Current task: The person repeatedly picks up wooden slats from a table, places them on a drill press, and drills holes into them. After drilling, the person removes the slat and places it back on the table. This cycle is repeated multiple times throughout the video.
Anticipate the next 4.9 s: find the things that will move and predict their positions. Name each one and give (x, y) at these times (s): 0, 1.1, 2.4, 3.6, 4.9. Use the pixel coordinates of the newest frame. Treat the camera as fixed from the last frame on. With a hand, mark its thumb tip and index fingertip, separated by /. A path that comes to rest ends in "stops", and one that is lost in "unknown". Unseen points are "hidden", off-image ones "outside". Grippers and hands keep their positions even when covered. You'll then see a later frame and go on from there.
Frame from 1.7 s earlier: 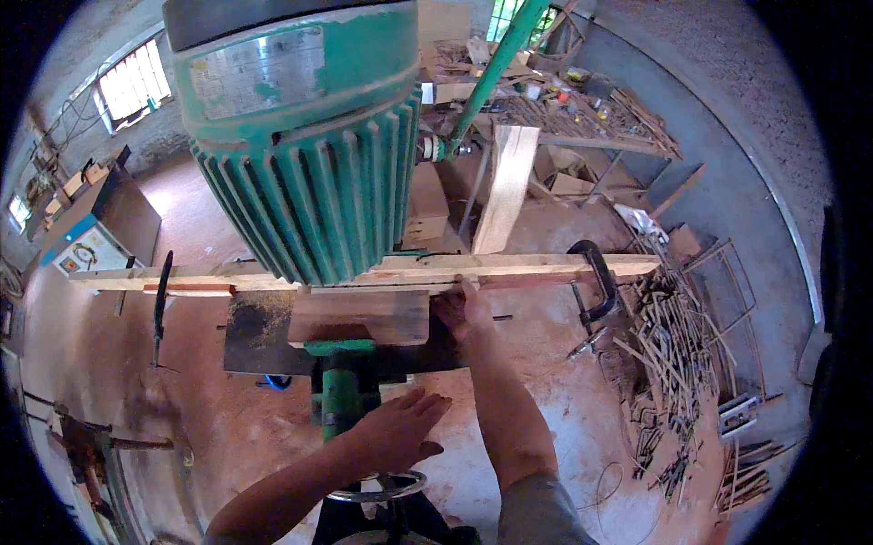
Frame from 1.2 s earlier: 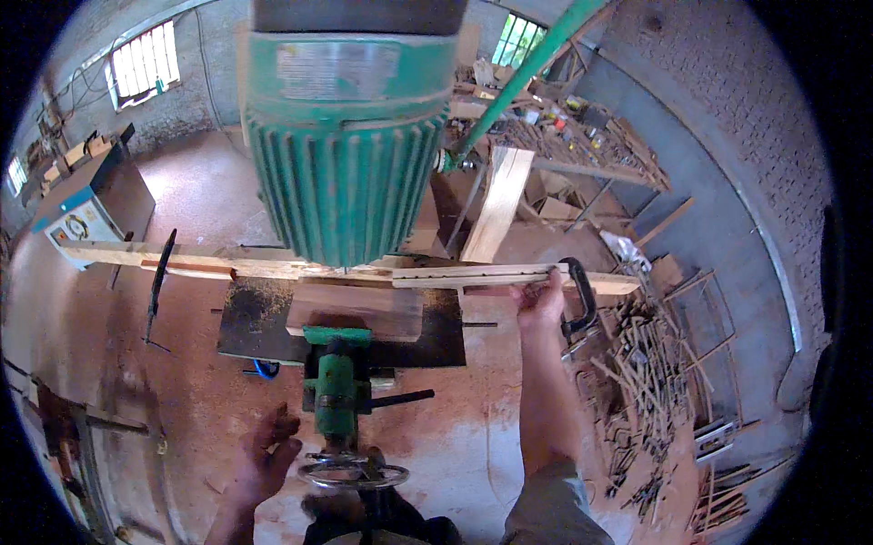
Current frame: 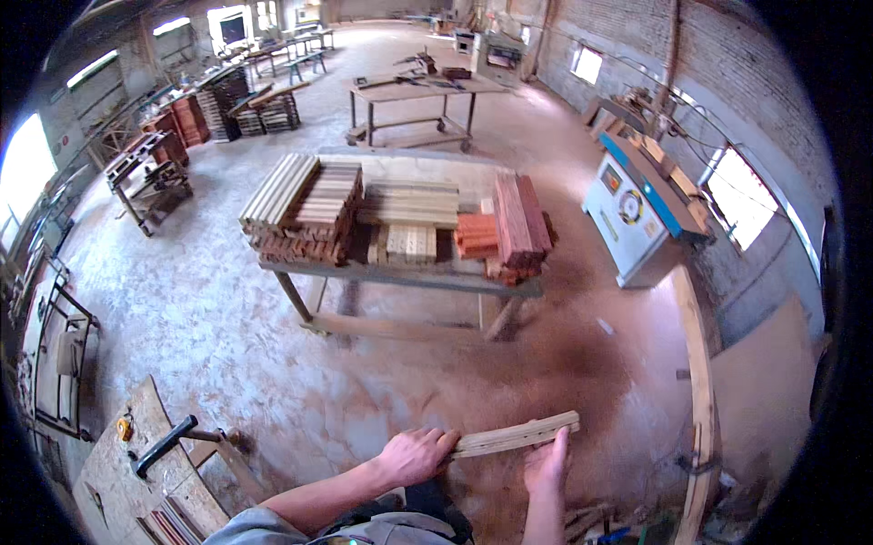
pale wooden slat with holes: (502, 439) (308, 173) (315, 179) hidden hidden
pale wooden slat with holes: (406, 219) (406, 219) (399, 241) (675, 516) outside
left hand: (450, 457)/(454, 436) (301, 208)/(294, 199) (347, 242)/(346, 240) (689, 467)/(688, 470) (677, 522)/(673, 522)
right hand: (567, 431)/(554, 424) (509, 368)/(503, 374) (504, 411)/(501, 414) unknown

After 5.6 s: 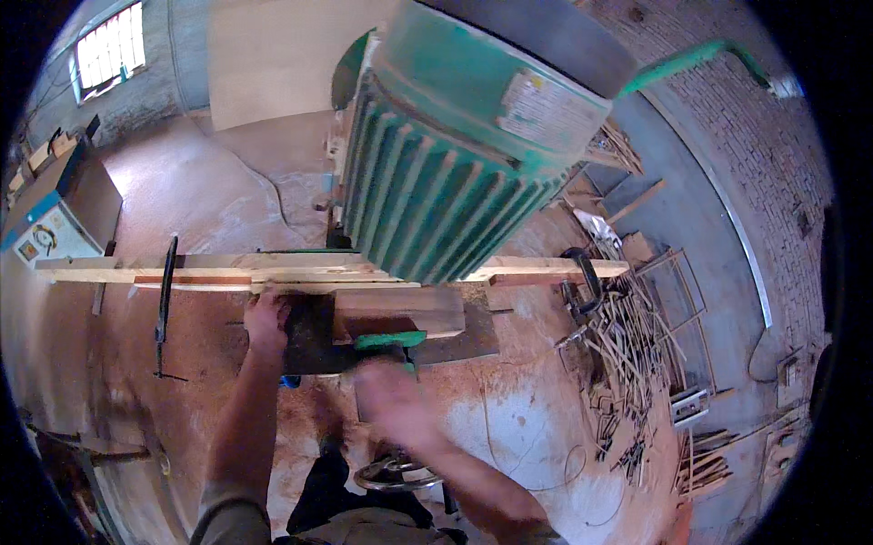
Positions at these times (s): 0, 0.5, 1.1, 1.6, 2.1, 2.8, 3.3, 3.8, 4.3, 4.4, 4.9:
pale wooden slat with holes: (336, 286) (341, 285) (338, 286) (337, 286) (338, 285) (336, 286) (343, 287) (417, 283) stops
green drill press feed lever with white grip: (698, 56) (698, 56) (719, 210) (668, 306) (590, 337) (687, 66) (687, 66) (687, 66) (687, 66) (687, 66) (703, 166)
black clamp lever handle: (339, 406) (339, 406) (339, 406) (339, 406) (339, 406) (339, 406) (460, 394) (453, 396) (324, 392) (316, 395) (334, 407)
left hand: (271, 282)/(270, 280) (269, 283)/(272, 284) (266, 282)/(269, 283) (266, 281)/(269, 285) (265, 281)/(266, 283) (249, 283)/(249, 287) (262, 286)/(260, 287) (334, 280)/(329, 275) (334, 291)/(333, 285) (298, 312)/(297, 304) (301, 343)/(299, 335)
right hand: (374, 374)/(371, 387) (766, 166)/(732, 151) unknown

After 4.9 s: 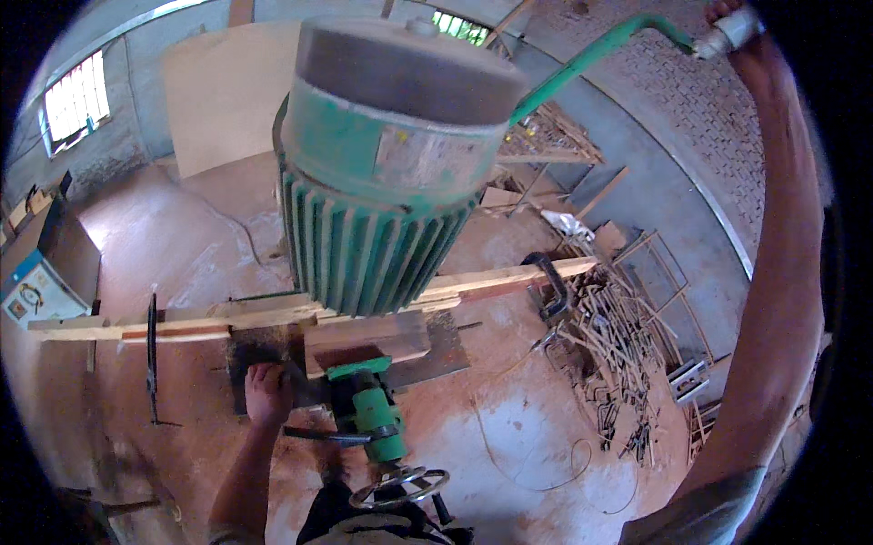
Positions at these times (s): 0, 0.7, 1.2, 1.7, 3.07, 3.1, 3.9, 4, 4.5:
pale wooden slat with holes: (382, 312) (382, 312) (382, 312) (382, 312) (463, 333) (451, 353) hidden hidden hidden
green drill press feed lever with white grip: (623, 162) (637, 272) (554, 341) (648, 169) (617, 60) stops
black clamp lever handle: (321, 435) (321, 435) (321, 435) (318, 435) (427, 415) stops
left hand: (283, 380)/(280, 372) (282, 380)/(280, 371) (280, 381)/(281, 371) (252, 406)/(268, 396) (329, 530)/(288, 507) (328, 537)/(283, 515) unknown

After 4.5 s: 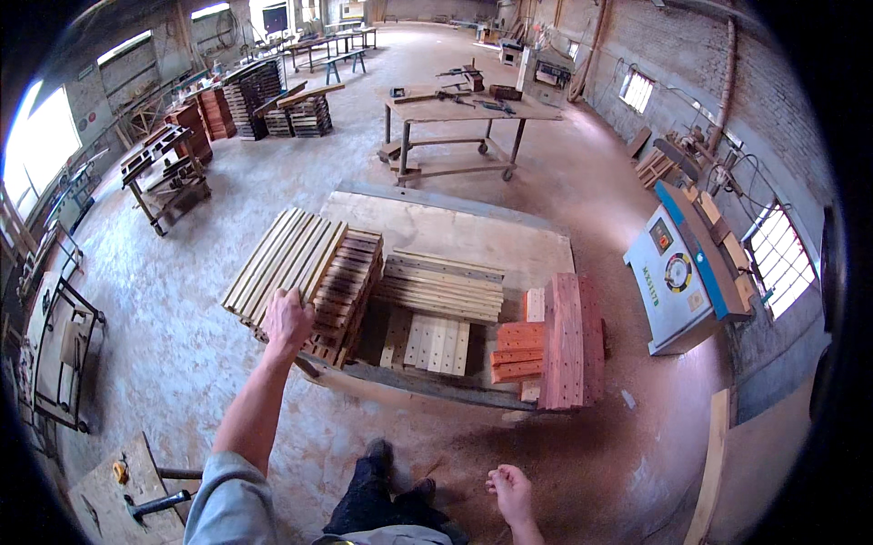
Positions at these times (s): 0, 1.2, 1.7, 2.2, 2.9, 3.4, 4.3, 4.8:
pale wooden slat with holes: (436, 311) (444, 329) (468, 313) (539, 494) hidden hidden outside hidden
left hand: (305, 305)/(296, 299) (296, 342)/(286, 315) (391, 331)/(401, 341) (475, 439)/(498, 415) outside unknown
right hand: (495, 475)/(495, 470) (494, 324)/(489, 334) (519, 326)/(527, 320) outside/(589, 534) unknown

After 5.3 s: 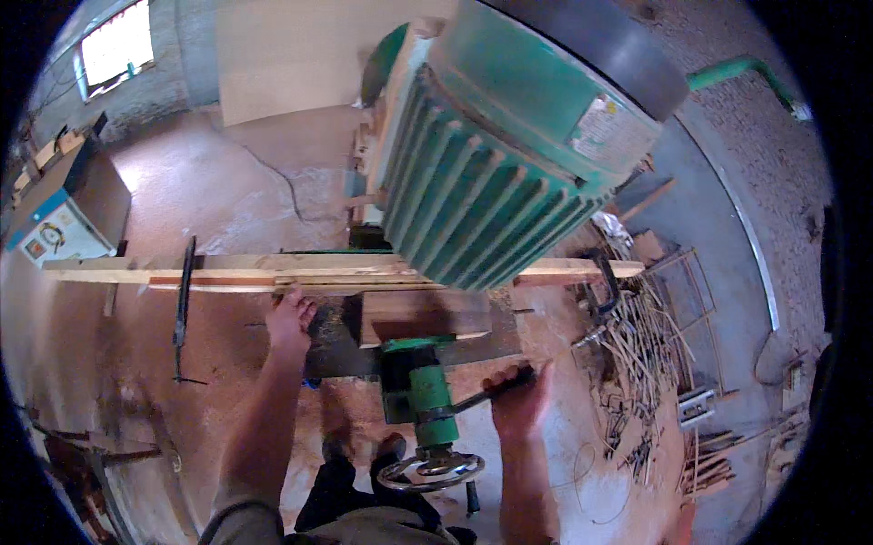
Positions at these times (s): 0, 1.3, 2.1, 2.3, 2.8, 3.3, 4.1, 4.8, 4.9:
pale wooden slat with holes: (357, 287) (358, 282) (356, 284) (357, 284) (352, 285) (349, 283) (411, 282) (432, 285) (435, 286)
green drill press feed lever with white grip: (730, 68) hidden (654, 336) (616, 336) (732, 205) (575, 98) stops
black clamp lever handle: (494, 391) (369, 408) (369, 408) (369, 408) (369, 408) (353, 404) (471, 398) stops
left hand: (298, 289)/(293, 285) (293, 284)/(290, 282) (293, 282)/(289, 281) (294, 281)/(291, 281) (277, 283)/(279, 285) (270, 283)/(269, 286) (333, 281)/(324, 280) (357, 286)/(349, 280) (361, 288)/(352, 284)

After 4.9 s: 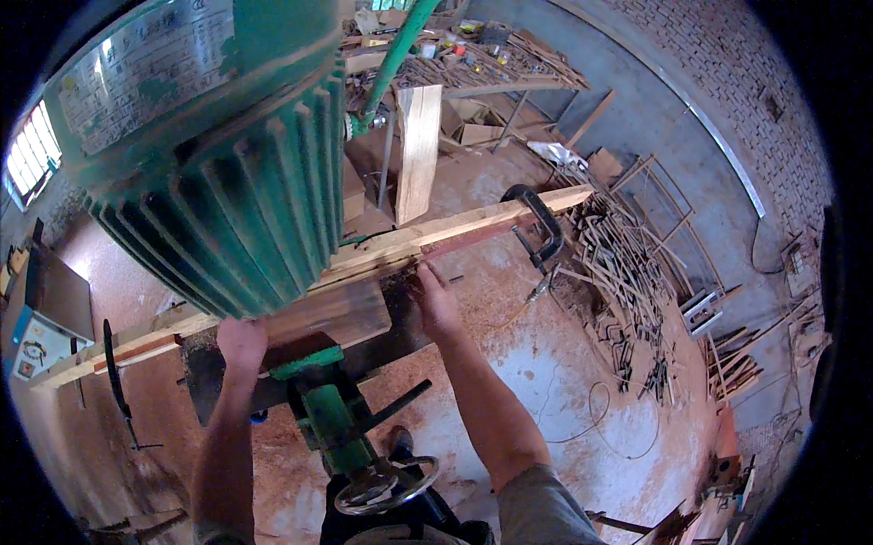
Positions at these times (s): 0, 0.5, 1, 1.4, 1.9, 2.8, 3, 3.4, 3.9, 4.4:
pale wooden slat with holes: (330, 289) (332, 284) (333, 278) (333, 278) (333, 278) (333, 278) (333, 278) (333, 278) (326, 279) (433, 234)
green drill press feed lever with white grip: (413, 25) (413, 25) (413, 25) outside (667, 151) (532, 315) (666, 160) outside stops
black clamp lever handle: (401, 402) (393, 401) (274, 436) (274, 436) (274, 436) (274, 436) (270, 430) (274, 436) (400, 389) (400, 389)
left hand: (257, 315)/(250, 313) (248, 320)/(247, 313) (222, 382)/(219, 377) (223, 382)/(220, 376) (222, 379)/(219, 375) (221, 378)/(219, 371) (213, 385)/(216, 378) (192, 415)/(208, 391) (396, 433)/(375, 392) (316, 482)/(284, 456)
right hand: (426, 265)/(418, 261) (415, 363)/(388, 369) (402, 261)/(403, 234) unknown

